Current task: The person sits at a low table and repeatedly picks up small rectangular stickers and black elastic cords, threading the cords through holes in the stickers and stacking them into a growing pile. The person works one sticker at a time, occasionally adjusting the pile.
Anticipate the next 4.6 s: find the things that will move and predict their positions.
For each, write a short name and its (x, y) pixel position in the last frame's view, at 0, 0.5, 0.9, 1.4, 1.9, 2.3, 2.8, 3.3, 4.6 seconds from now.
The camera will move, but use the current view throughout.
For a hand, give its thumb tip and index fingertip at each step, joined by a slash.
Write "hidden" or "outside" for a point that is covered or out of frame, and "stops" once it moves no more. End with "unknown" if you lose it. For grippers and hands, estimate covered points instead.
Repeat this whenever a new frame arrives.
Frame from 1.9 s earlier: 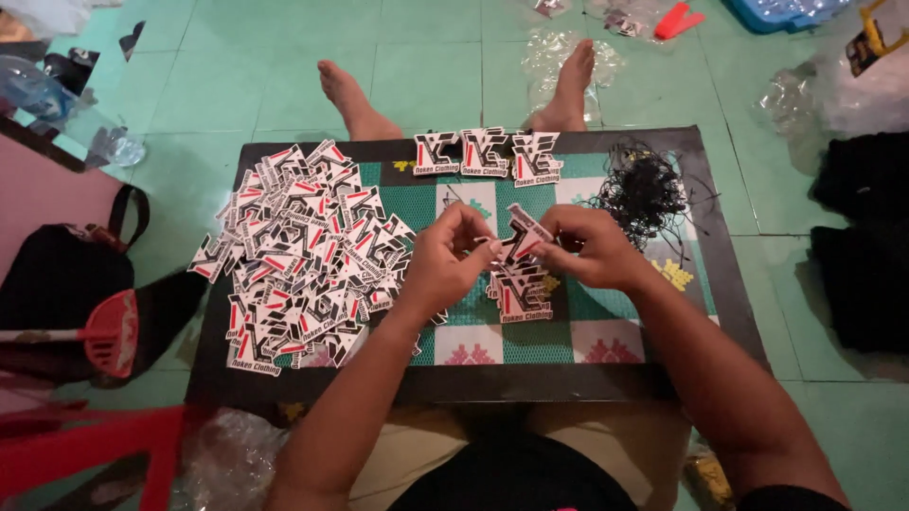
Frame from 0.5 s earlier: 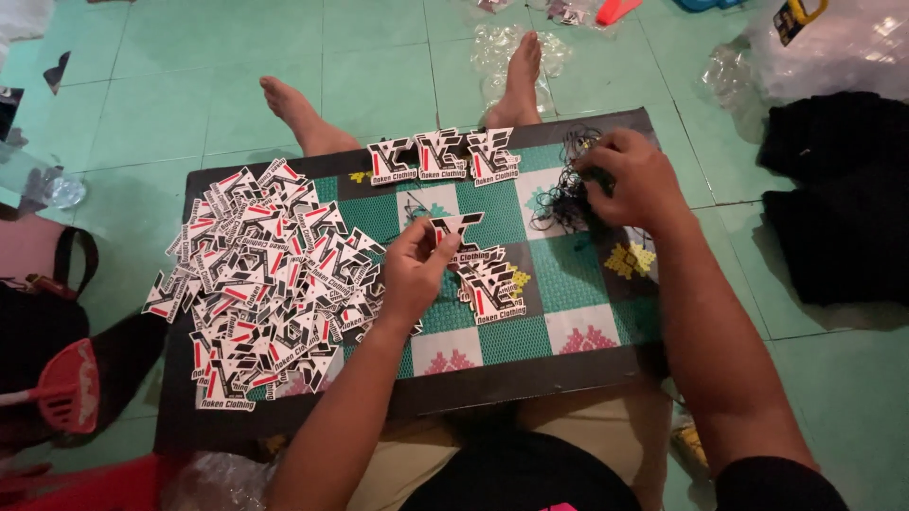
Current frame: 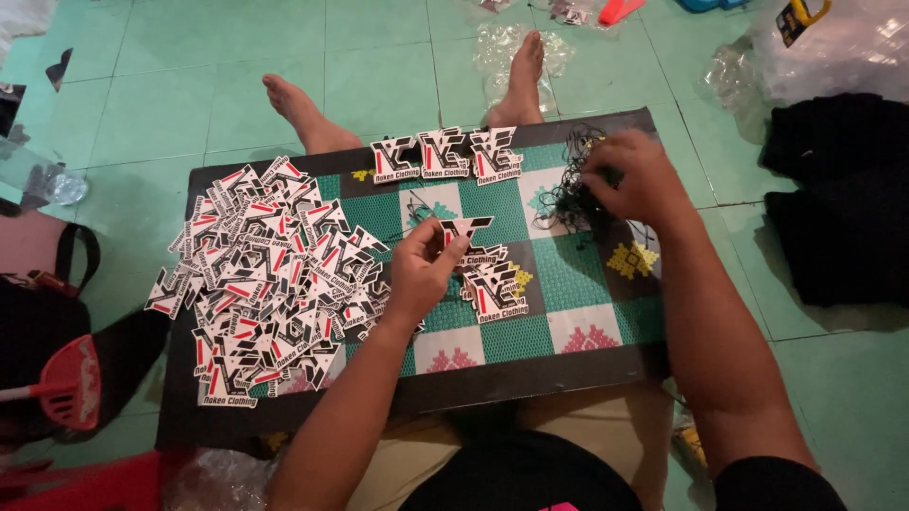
white, red and black logo sticker: (470, 241) (472, 243) (472, 252) (467, 246) (480, 256) (490, 263) (482, 255) (463, 236) (475, 247)
thin black cord: hidden (599, 151) (532, 220) (517, 260) (503, 250) (501, 239) (499, 226) (497, 214) (480, 235)
left hand: (467, 240)/(458, 249) (466, 243)/(464, 246) (470, 239)/(473, 241) (461, 237)/(465, 234) (475, 253)/(470, 253) (484, 262)/(482, 254) (481, 256)/(479, 243) (464, 240)/(449, 212) (478, 248)/(468, 218)
right hand: (584, 177)/(587, 169) (622, 126)/(614, 124) (540, 209)/(532, 214) (521, 259)/(514, 257) (506, 248)/(492, 211) (490, 264)/(474, 227) (498, 240)/(484, 227) (511, 204)/(509, 201) (489, 223)/(491, 222)

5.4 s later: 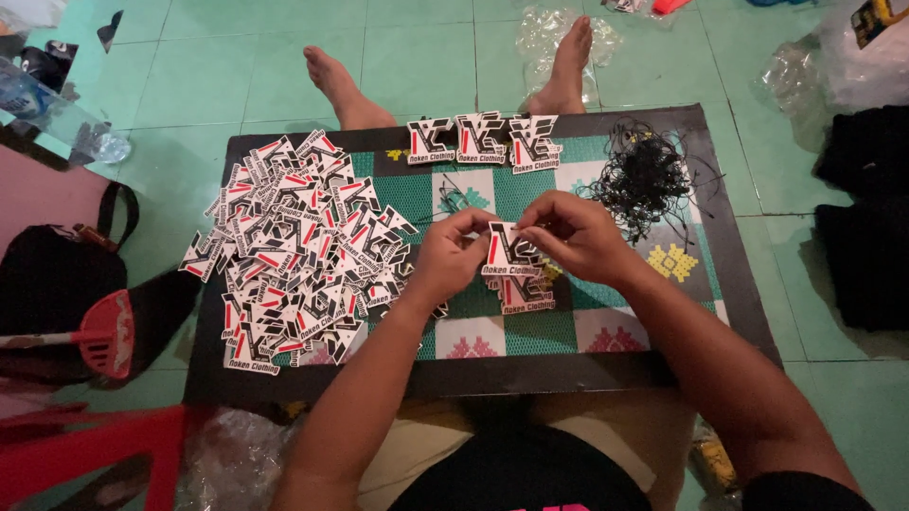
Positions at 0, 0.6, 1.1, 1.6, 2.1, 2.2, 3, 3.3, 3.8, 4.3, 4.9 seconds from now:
white, red and black logo sticker: (510, 250) (524, 288) (521, 290) (521, 291) (524, 304) (523, 304) (520, 312) (519, 322) stops
left hand: (492, 233)/(504, 222) (438, 189)/(440, 189) (458, 201)/(458, 196) (482, 245)/(490, 221) (483, 238)/(485, 231) stops
right hand: (519, 227)/(519, 223) (524, 270)/(517, 263) (523, 283)/(522, 270) (537, 317)/(528, 300) (543, 318)/(536, 297) (542, 303)/(533, 269) (528, 305)/(524, 270) (525, 295)/(522, 254) (518, 293)/(519, 251) (517, 303)/(518, 270) (519, 294)/(518, 256)

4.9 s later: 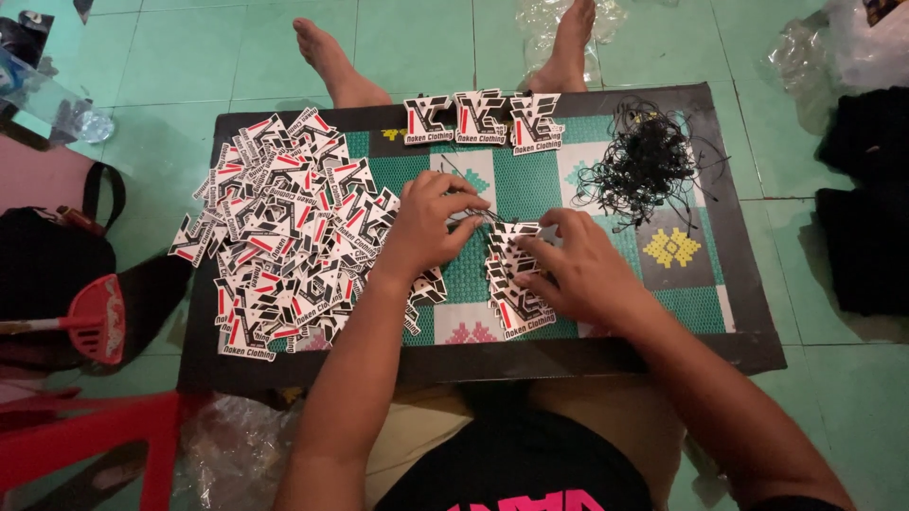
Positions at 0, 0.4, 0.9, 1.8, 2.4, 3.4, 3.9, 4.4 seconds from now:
left hand: (481, 217)/(484, 211) (480, 219)/(483, 213) (481, 219)/(483, 214) (481, 221)/(484, 215) (479, 220)/(483, 215) (474, 219)/(481, 218) (486, 233)/(476, 230) (490, 218)/(476, 213)
right hand: (520, 278)/(519, 240) (521, 280)/(522, 241) (520, 279)/(519, 242) (516, 278)/(518, 242) (521, 268)/(526, 224) (517, 329)/(515, 224) (516, 319)/(515, 219) (485, 248)/(503, 208)

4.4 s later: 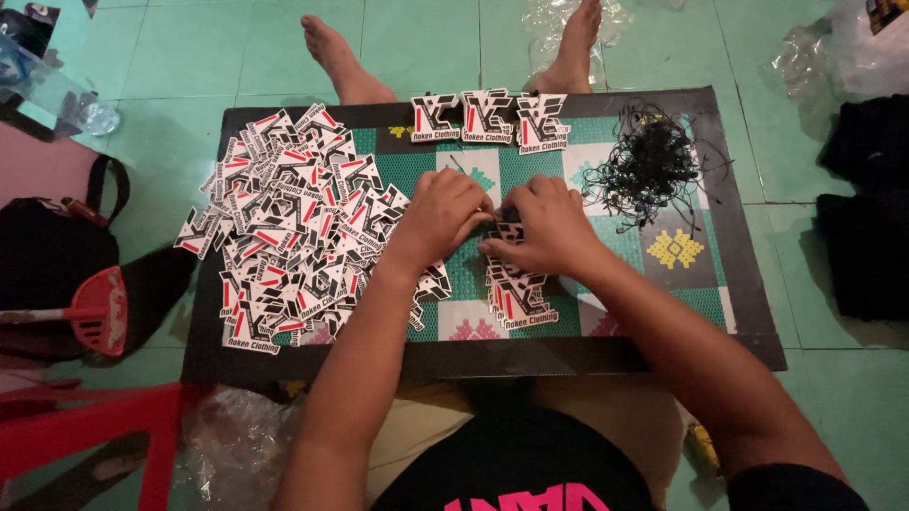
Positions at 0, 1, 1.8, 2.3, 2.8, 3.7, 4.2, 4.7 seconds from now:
right hand: (489, 246)/(508, 207) (513, 224)/(513, 208) (511, 224)/(514, 216) (515, 229)/(515, 219) (517, 228)/(513, 221) (515, 231)/(512, 222) (515, 229)/(512, 221) (512, 309)/(513, 224)

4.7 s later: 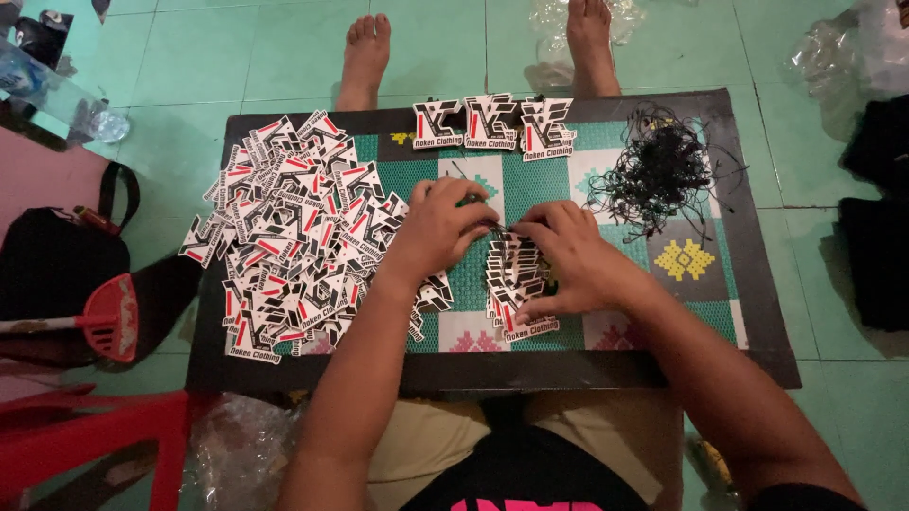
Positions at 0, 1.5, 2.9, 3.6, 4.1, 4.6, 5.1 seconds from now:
white, red and black logo sticker: (527, 314) (524, 313) (512, 253) (515, 256) (516, 252) (512, 253) (508, 251)
stack of logo stickers with black cords: (518, 284) (514, 283) (511, 245) (516, 246) (517, 243) (513, 243) (508, 243)
left hand: (490, 230)/(492, 217) (495, 226)/(480, 218) (490, 220)/(492, 214) (522, 223)/(526, 215) (523, 221)/(526, 214) (509, 216)/(506, 201) (498, 207)/(493, 201)
right hand: (512, 322)/(515, 233) (514, 324)/(518, 233) (513, 262)/(515, 231) (518, 271)/(518, 227) (506, 265)/(512, 219) (515, 262)/(515, 199) (510, 264)/(516, 193)

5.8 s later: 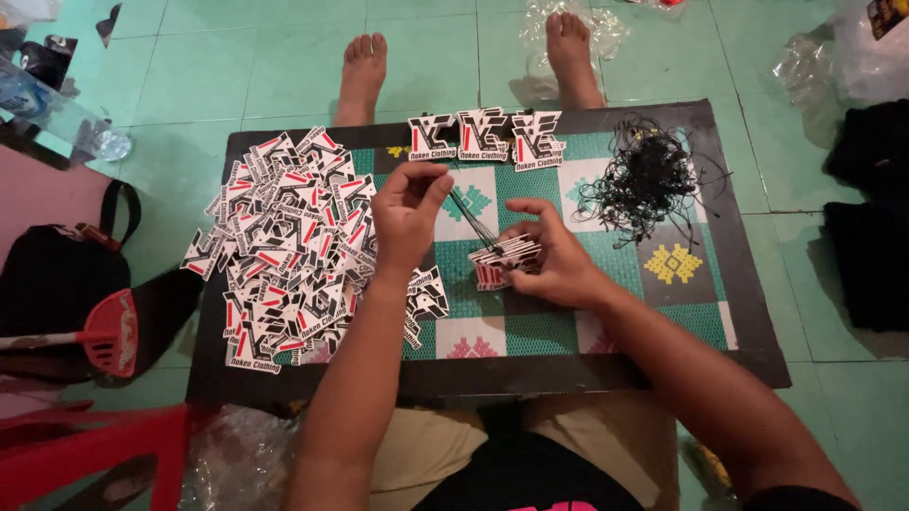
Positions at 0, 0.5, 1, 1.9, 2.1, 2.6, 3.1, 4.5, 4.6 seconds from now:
white, red and black logo sticker: (508, 267) (508, 265) (531, 267) (545, 261) (540, 272) (545, 277) (547, 272) (537, 257) (536, 254)
stack of logo stickers with black cords: (506, 258) (503, 259) (524, 266) (542, 258) (537, 270) (541, 276) (543, 270) (534, 256) (533, 252)
left hand: (455, 176)/(448, 173) (428, 168)/(421, 167) (486, 260)/(478, 242) (493, 264)/(490, 234) (516, 284)/(528, 231) (498, 290)/(520, 241) (496, 253)/(512, 261) (527, 255)/(491, 257) (521, 253)/(490, 255)
right hand: (513, 279)/(515, 204) (506, 276)/(503, 210) (532, 277)/(521, 225) (548, 268)/(543, 209) (544, 288)/(531, 219) (550, 292)/(532, 226) (553, 287)/(535, 221) (539, 267)/(521, 228) (538, 257)/(524, 221)

